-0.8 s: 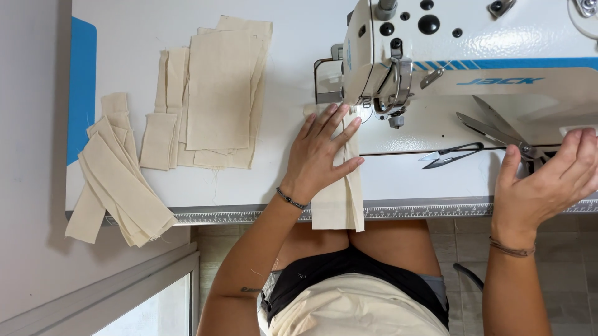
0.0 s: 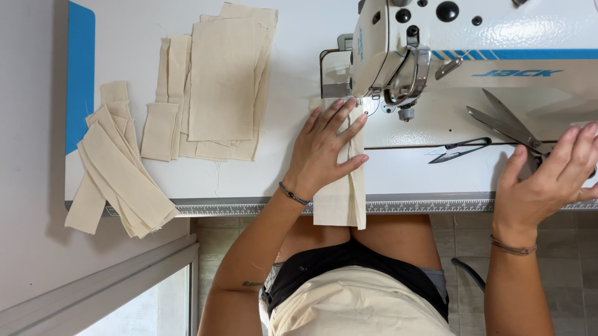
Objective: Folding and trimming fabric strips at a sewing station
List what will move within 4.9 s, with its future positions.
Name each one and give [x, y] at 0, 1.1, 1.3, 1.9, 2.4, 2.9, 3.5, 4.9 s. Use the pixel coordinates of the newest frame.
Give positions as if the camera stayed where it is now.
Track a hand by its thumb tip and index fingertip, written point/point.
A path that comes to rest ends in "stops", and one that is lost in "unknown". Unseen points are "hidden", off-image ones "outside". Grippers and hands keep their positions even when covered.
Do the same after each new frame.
folded cream fabric strip: [338, 162] [335, 149] [332, 147] [334, 135] [333, 125] [333, 116] [332, 103] [328, 70]
left hand: [366, 155]/[365, 117] [361, 160]/[366, 131] [362, 156]/[366, 128] [360, 146]/[364, 116] [354, 146]/[364, 125] [354, 135]/[366, 114] [356, 140]/[362, 121] [350, 123]/[354, 105]
right hand: [519, 148]/[562, 130] [356, 210]/[354, 205] [355, 210]/[353, 203] [345, 216]/[352, 188] [345, 210]/[353, 178] [344, 201]/[353, 166] [343, 192]/[354, 154] [339, 164]/[352, 122]

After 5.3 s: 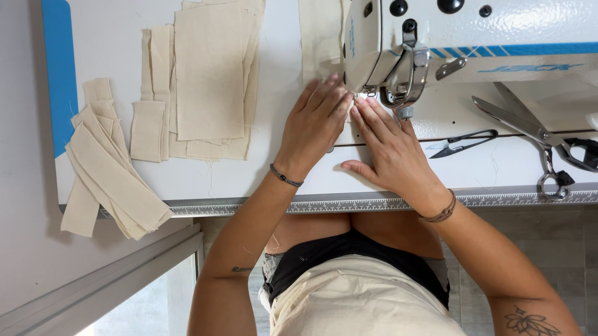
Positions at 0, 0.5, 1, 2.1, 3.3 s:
folded cream fabric strip: [324, 49] [324, 45] [321, 42] [324, 41] [322, 23]
left hand: [347, 110]/[352, 93] [354, 119]/[354, 102] [350, 113]/[352, 94] [349, 110]/[353, 91] [350, 94]/[350, 87]
right hand: [338, 165]/[351, 109] [338, 167]/[352, 112] [555, 134]/[586, 139] [552, 134]/[572, 119] [456, 155]/[455, 137]

